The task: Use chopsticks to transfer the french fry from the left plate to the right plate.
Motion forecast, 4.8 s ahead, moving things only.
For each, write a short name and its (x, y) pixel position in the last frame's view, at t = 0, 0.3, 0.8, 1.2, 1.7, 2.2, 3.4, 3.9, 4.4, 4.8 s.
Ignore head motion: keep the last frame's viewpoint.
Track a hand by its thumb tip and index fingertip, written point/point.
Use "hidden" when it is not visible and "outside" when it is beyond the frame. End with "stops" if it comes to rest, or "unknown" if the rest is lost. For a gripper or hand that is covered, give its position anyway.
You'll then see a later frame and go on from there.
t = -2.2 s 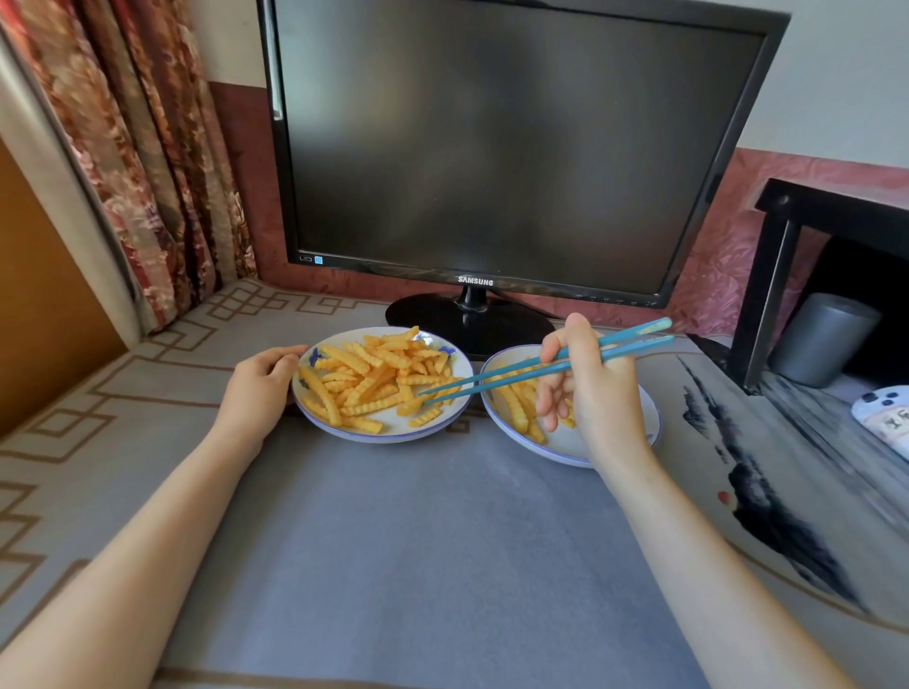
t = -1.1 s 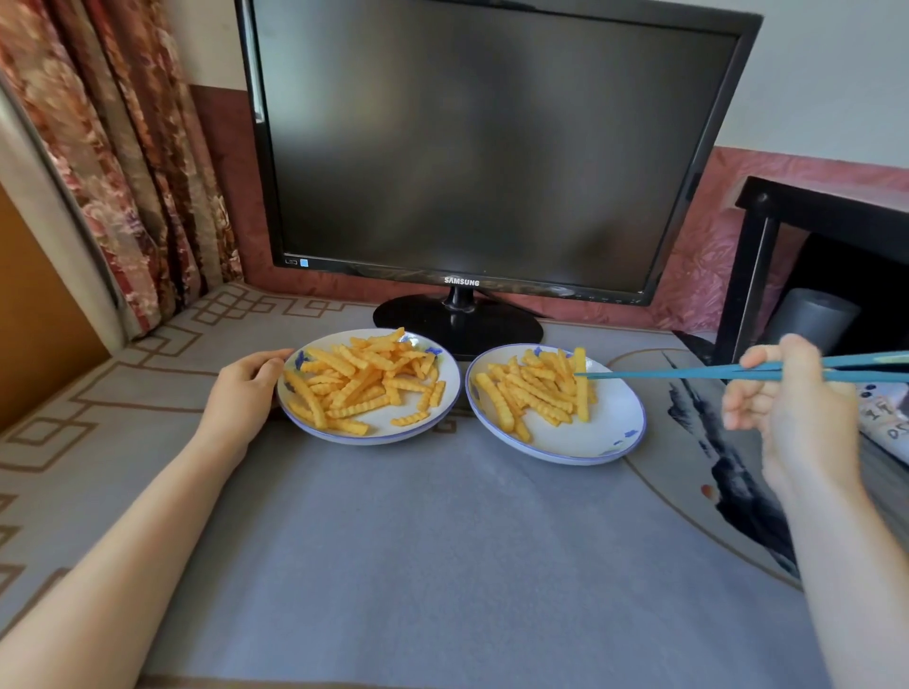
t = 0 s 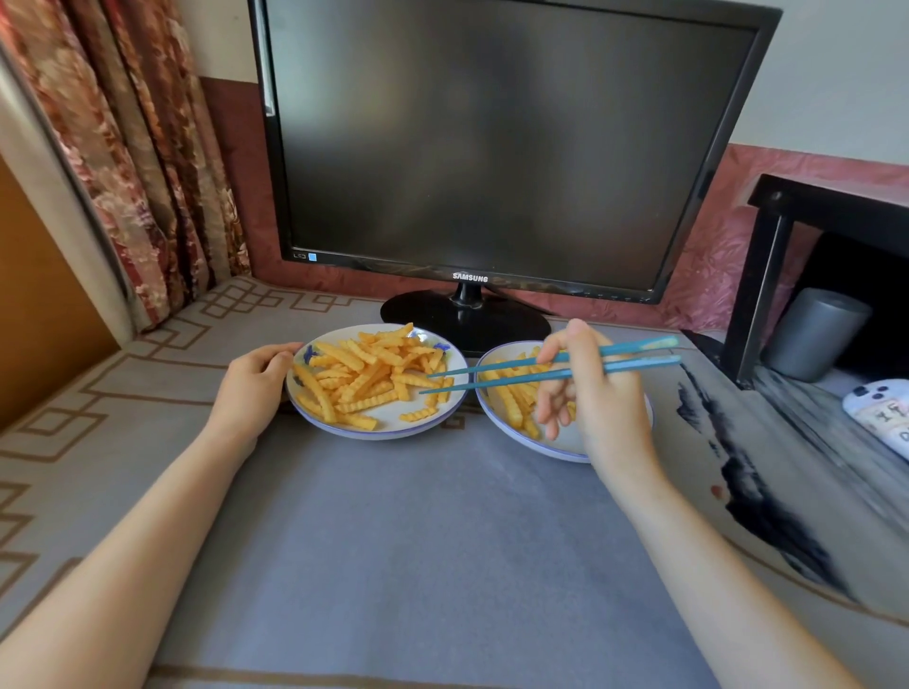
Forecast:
pair of blue chopsticks: (550, 368) (541, 370) (710, 362) (774, 394) (680, 358) (542, 371) (764, 372) (749, 368) (537, 366) (496, 366)
short crinkle-cut fry: (416, 381) (415, 380) (530, 346) (608, 377) (603, 387) stops
slim crinkle-cut fry: hidden hidden (430, 392) (430, 392) (430, 392) (428, 392) (591, 362) (614, 392) stops
right hand: (574, 327)/(546, 365) (569, 329)/(541, 372) (737, 330)/(700, 360) (806, 362)/(758, 391) (704, 323)/(669, 354) (558, 326)/(534, 372) (797, 341)/(751, 369) (779, 330)/(729, 361) (553, 320)/(528, 367) (509, 322)/(488, 370)

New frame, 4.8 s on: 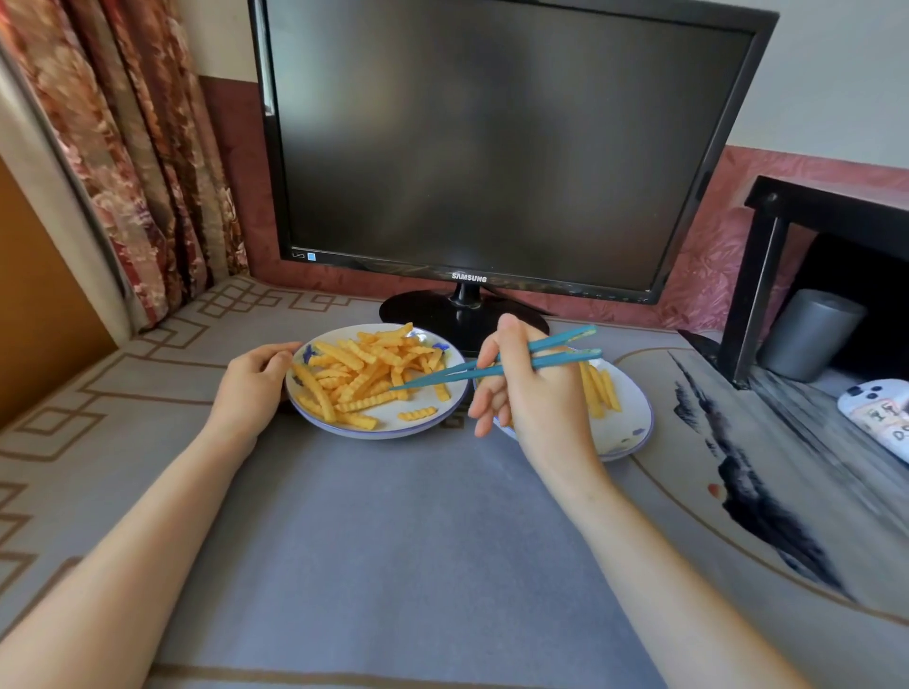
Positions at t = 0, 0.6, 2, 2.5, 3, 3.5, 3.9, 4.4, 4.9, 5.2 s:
pair of blue chopsticks: (496, 365) (535, 357) (554, 363) (722, 354) (766, 381) (585, 361) (534, 361) (580, 358) (719, 373) (720, 372)
golden crinkle-cut fry: hidden hidden (415, 379) (543, 347) (597, 382) hidden hidden hidden (603, 393) (603, 393)
small crinkle-cut fry: hidden hidden hidden hidden hidden (432, 379) (426, 382) (453, 371) (561, 367) (568, 362)
right hand: (509, 322)/(488, 369) (553, 313)/(526, 359) (574, 315)/(545, 366) (752, 314)/(707, 351) (793, 341)/(743, 376) (599, 315)/(572, 359) (547, 317)/(525, 363) (606, 314)/(575, 360) (747, 330)/(703, 368) (739, 334)/(699, 370)

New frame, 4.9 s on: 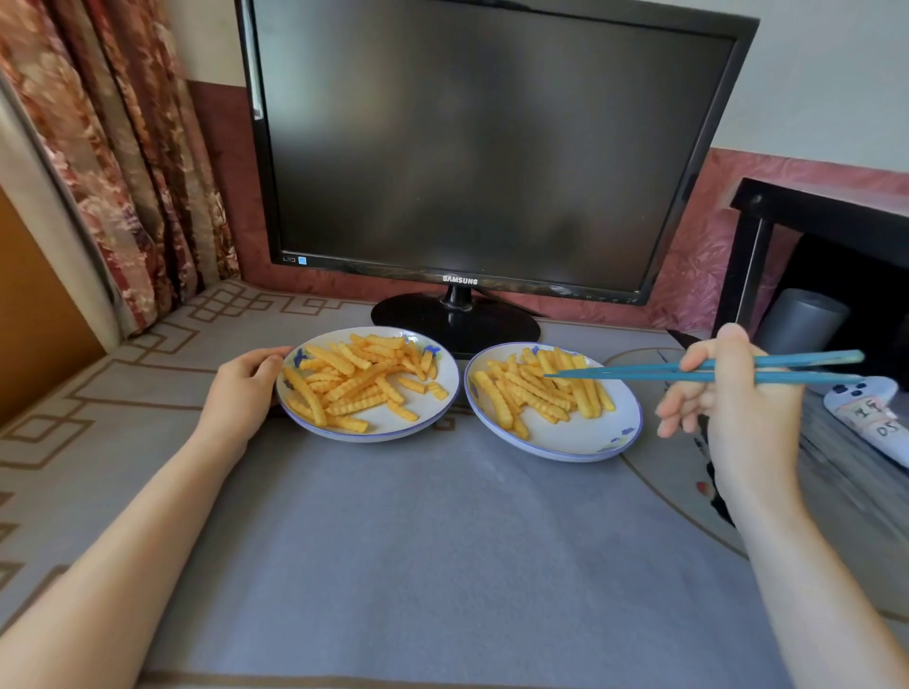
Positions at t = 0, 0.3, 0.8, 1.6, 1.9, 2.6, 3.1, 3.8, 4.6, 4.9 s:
pair of blue chopsticks: (704, 372) (705, 372) (529, 377) (703, 363) (700, 372) (506, 369) (621, 351) (731, 383) (536, 368) (552, 361)
pale crinkle-cut fry: (402, 411) (402, 411) (403, 410) (541, 357) (546, 364) hidden hidden hidden hidden hidden
medium crinkle-cut fry: (389, 389) (389, 389) (389, 389) (389, 389) (389, 389) (395, 386) (477, 353) (565, 368) hidden hidden
right hand: (731, 330)/(688, 367) (723, 334)/(685, 369) (542, 331)/(524, 378) (729, 322)/(692, 359) (727, 329)/(686, 369) (525, 325)/(502, 368) (646, 309)/(612, 352) (755, 345)/(716, 381) (545, 320)/(526, 370) (569, 311)/(542, 366)

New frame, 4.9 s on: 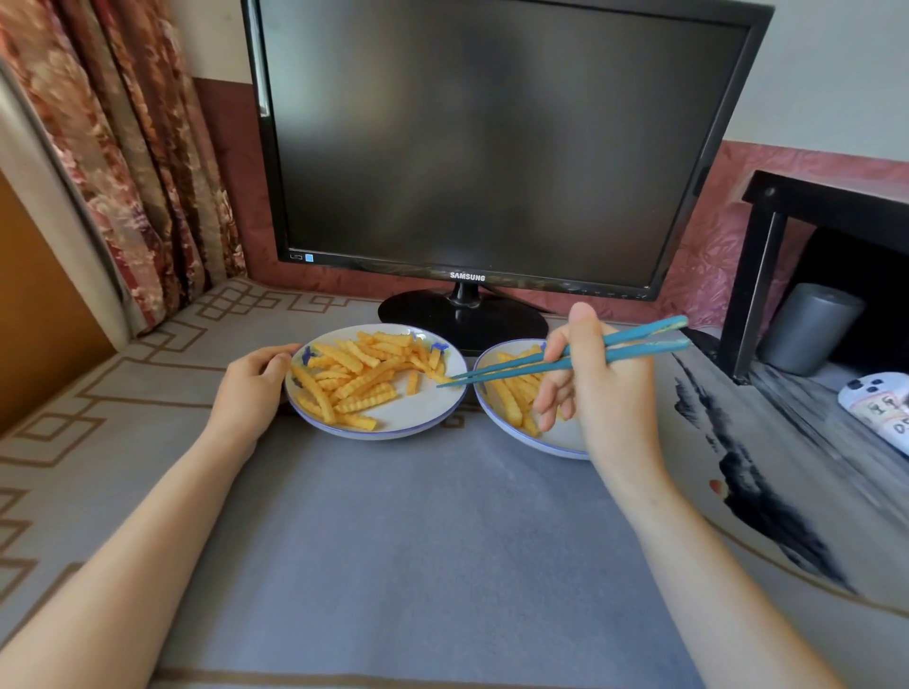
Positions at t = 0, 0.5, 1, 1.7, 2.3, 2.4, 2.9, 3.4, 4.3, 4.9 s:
pair of blue chopsticks: (564, 358) (708, 371) (609, 360) (548, 359) (749, 380) (743, 384) (637, 354) (502, 373) (548, 373) (509, 370)
stubby crinkle-cut fry: (438, 378) (546, 369) hidden hidden hidden hidden hidden hidden hidden hidden
small crinkle-cut fry: (412, 382) (412, 382) (412, 382) (427, 374) (583, 369) (581, 373) hidden hidden hidden hidden
long crinkle-cut fry: (355, 420) (355, 420) (355, 420) (355, 420) (355, 420) (355, 420) (355, 420) (355, 420) (393, 413) (396, 415)
right hand: (581, 307)/(553, 363) (735, 326)/(694, 370) (626, 318)/(598, 360) (571, 311)/(540, 361) (786, 341)/(739, 375) (778, 346)/(734, 379) (665, 313)/(632, 350) (527, 323)/(504, 374) (564, 323)/(547, 372) (527, 315)/(513, 370)

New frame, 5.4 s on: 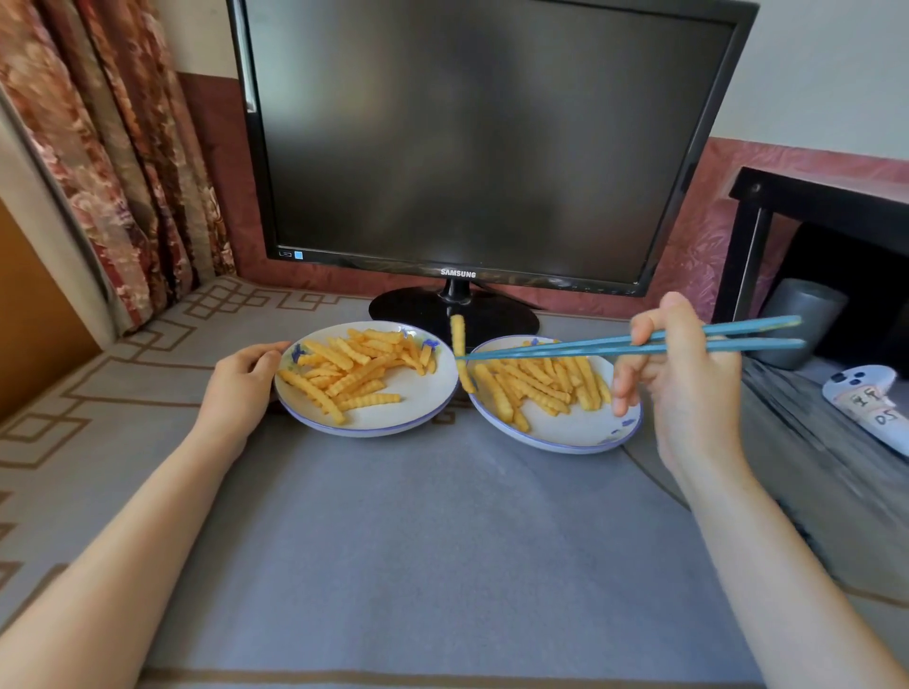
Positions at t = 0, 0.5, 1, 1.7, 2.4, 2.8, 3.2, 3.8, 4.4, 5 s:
pair of blue chopsticks: (631, 345) (739, 360) (712, 364) (495, 386) (463, 381) (584, 364) (721, 375) (739, 384) (558, 354) (571, 354)
long crinkle-cut fry: (460, 354) (554, 342) (557, 374) hidden hidden hidden hidden hidden hidden hidden
long curved crinkle-cut fry: (314, 393) (314, 393) (314, 393) (314, 393) (320, 397) (391, 371) (416, 380) (416, 380) (416, 380) (427, 375)
right hand: (664, 299)/(639, 344) (783, 326)/(750, 355) (740, 324)/(702, 360) (517, 340)/(499, 389) (481, 329)/(459, 387) (618, 311)/(587, 366) (764, 333)/(722, 373) (779, 343)/(737, 380) (571, 307)/(551, 354) (599, 307)/(570, 352)

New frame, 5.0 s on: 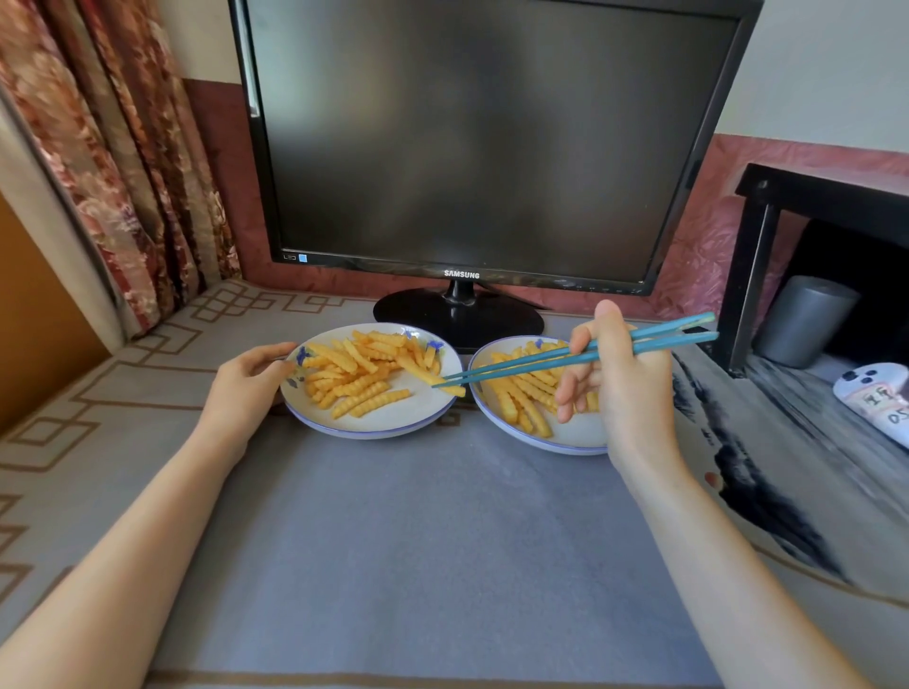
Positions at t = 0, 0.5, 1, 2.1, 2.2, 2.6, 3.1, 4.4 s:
pair of blue chopsticks: (575, 355) (736, 368) (741, 387) (562, 363) (599, 359) (778, 382) (789, 398) (449, 342)
long curved crinkle-cut fry: (430, 376) (541, 363) (561, 413) stops
ridged crinkle-cut fry: (379, 402) (379, 402) (379, 402) (400, 396) (427, 382) (576, 353) (598, 377) (594, 383)
right hand: (603, 308)/(574, 353) (774, 323)/(734, 365) (771, 342)/(731, 381) (591, 311)/(571, 360) (633, 309)/(611, 357) (833, 349)/(789, 379) (812, 361)/(764, 394) (469, 297)/(444, 342)

